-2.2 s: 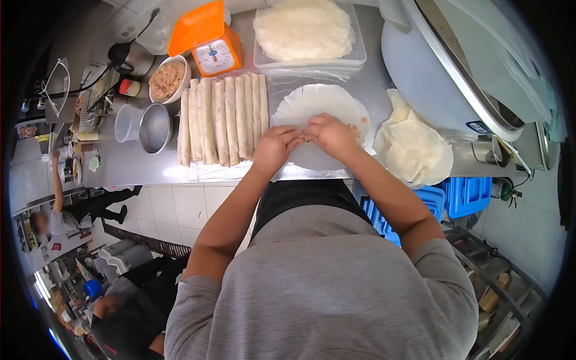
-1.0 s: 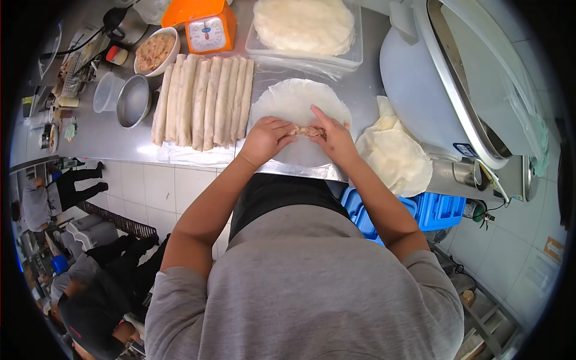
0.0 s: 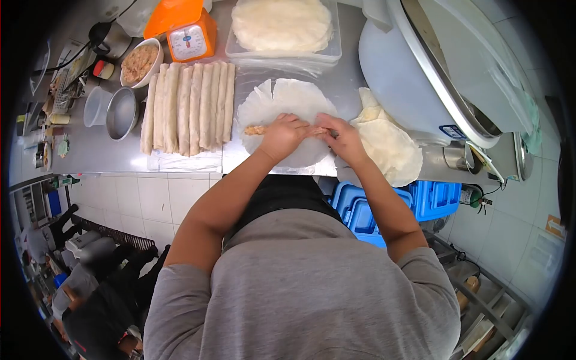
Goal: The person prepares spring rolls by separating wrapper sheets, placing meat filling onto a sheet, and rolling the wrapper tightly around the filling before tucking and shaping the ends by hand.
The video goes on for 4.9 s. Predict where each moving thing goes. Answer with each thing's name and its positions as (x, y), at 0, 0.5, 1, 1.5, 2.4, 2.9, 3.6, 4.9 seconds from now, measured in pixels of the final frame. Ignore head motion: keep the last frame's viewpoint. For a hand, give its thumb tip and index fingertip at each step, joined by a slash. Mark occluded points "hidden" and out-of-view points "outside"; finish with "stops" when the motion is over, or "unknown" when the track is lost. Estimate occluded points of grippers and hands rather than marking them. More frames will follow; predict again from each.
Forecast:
strip of meat filling: (288, 130) (290, 130) (296, 131) (304, 131) (282, 132) (279, 131) (287, 132) hidden
left hand: (308, 136)/(309, 130) (319, 137)/(318, 129) (321, 137)/(323, 128) (291, 137)/(292, 127) (271, 140)/(274, 129) (250, 137)/(251, 124) (279, 139)/(280, 125) (278, 93)/(297, 94)
right hand: (324, 133)/(322, 115) (338, 118)/(332, 106) (330, 132)/(330, 114) (335, 137)/(337, 109) (284, 136)/(279, 112) (276, 138)/(264, 114) (304, 138)/(301, 111) (264, 137)/(269, 127)

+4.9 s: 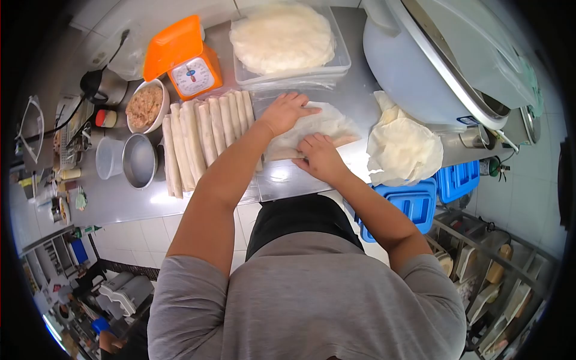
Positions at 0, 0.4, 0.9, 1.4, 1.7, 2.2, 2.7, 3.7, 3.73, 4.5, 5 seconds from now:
round wrapper sheet (spring roll): (308, 131) (306, 134) (305, 129) (262, 142) (262, 142) (262, 142) (262, 142) (299, 128) (300, 127) (313, 137) (314, 134)
left hand: (299, 113)/(317, 111) (298, 110)/(319, 110) (296, 105)/(319, 103) (229, 119)/(228, 106) (152, 228)/(150, 220) (129, 234)/(124, 228) (192, 212)/(189, 200) (289, 166)/(279, 142) (289, 166)/(279, 142) (286, 163)/(283, 154) (295, 160)/(300, 148)
right hand: (296, 160)/(299, 149) (279, 167)/(283, 152) (319, 153)/(325, 140) (171, 108)/(167, 96) (133, 187)/(125, 163) (110, 135)/(119, 153) (364, 116)/(345, 126) (305, 128)/(306, 100) (307, 126)/(308, 98) (344, 152)/(343, 145) (342, 148)/(337, 140)

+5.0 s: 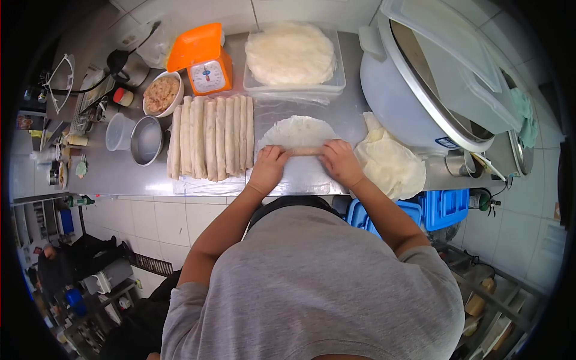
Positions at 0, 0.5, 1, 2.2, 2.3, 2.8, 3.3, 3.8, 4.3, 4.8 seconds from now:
round wrapper sheet (spring roll): (301, 141) (302, 135) (301, 130) (302, 116) (301, 114) (272, 106) (298, 135) (293, 148) (287, 169) (305, 114)
left hand: (282, 162)/(288, 152) (276, 142)/(279, 136) (280, 138)/(284, 132) (292, 128)/(297, 110) (284, 122)/(288, 106) (299, 98)/(286, 111) (321, 141)/(316, 139) (322, 149)/(309, 155) (325, 157)/(320, 162) (301, 121)/(281, 82)
right hand: (325, 157)/(321, 149) (329, 139)/(329, 133) (323, 135)/(320, 130) (315, 126)/(310, 113) (316, 121)/(311, 110) (304, 140)/(306, 104) (334, 139)/(299, 130) (337, 159)/(307, 142) (301, 206)/(298, 160) (302, 109)/(284, 110)

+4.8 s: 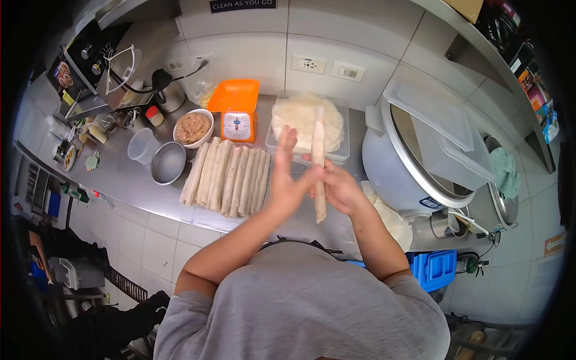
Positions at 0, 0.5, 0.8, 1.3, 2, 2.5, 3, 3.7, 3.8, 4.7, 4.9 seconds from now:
round wrapper sheet (spring roll): (319, 169) (299, 168) (307, 180) (299, 180) (287, 177) (253, 176) (261, 181) stops
left hand: (322, 166)/(310, 140) (318, 165)/(308, 169) (324, 185)/(313, 189) (319, 183)/(311, 187) (266, 147)/(274, 140) (146, 218)/(145, 209) (97, 264)/(97, 261) (114, 216)/(115, 210) (126, 207)/(128, 200) (175, 188)/(177, 182) (182, 186)/(182, 178)
right hand: (318, 164)/(303, 164) (296, 195)/(303, 166) (334, 166)/(308, 167) (335, 172)/(310, 173) (278, 184)/(275, 165) (223, 192)/(233, 168) (99, 216)/(91, 199) (153, 180)/(151, 162) (189, 167)/(190, 149) (285, 134)/(289, 129) (288, 131)/(289, 129)

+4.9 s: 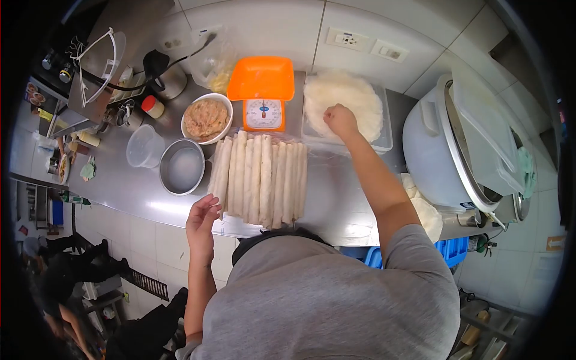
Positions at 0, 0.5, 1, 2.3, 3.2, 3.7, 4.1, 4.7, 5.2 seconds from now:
thin round wrapper sheet: (343, 106) (343, 106) (343, 105) (328, 171) (342, 164) (328, 201) (352, 197) (348, 192) (348, 192)
torn wrapper sheet: hidden hidden hidden (321, 194) (403, 218) (418, 218) stops
left hand: (214, 208)/(211, 196) (219, 206)/(214, 194) (220, 209)/(215, 197) (323, 176)/(327, 174) (355, 136)/(354, 135) (319, 184)/(337, 179) (328, 178)/(339, 165) (318, 213)/(328, 194) (220, 245)/(220, 233)
right hand: (326, 118)/(326, 116) (329, 117)/(332, 116) (329, 113)/(333, 113) (329, 178)/(329, 178) (426, 222)/(422, 210) (362, 201)/(353, 171) (380, 190)/(385, 178) (397, 209)/(405, 201) (261, 168)/(258, 154)

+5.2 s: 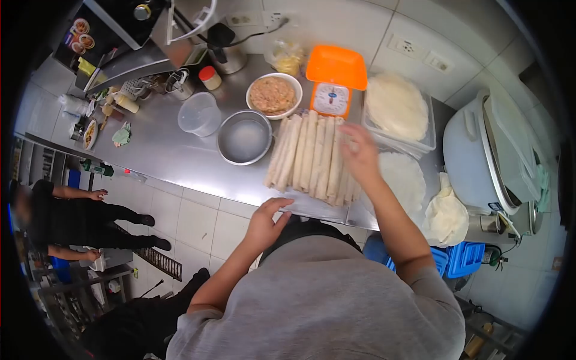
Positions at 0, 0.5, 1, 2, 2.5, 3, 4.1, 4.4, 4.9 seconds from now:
lump of meat filling: hidden (276, 95) (268, 84) (275, 80) (318, 52) (326, 63) (328, 71) (329, 74) (406, 173)
left hand: (288, 214)/(290, 201) (233, 225)/(232, 217) (243, 203)/(242, 194) (236, 223)/(234, 215) (236, 221)/(235, 212) (239, 217)/(239, 210) (235, 219)/(235, 211) (248, 213)/(248, 205) (358, 215)/(365, 201)
right hand: (342, 143)/(342, 129) (274, 97)/(272, 82) (270, 89)/(266, 77) (275, 86)/(273, 80) (317, 56)/(319, 53) (289, 64)/(286, 60) (315, 50)/(318, 45) (330, 82)/(327, 77) (399, 175)/(403, 171)

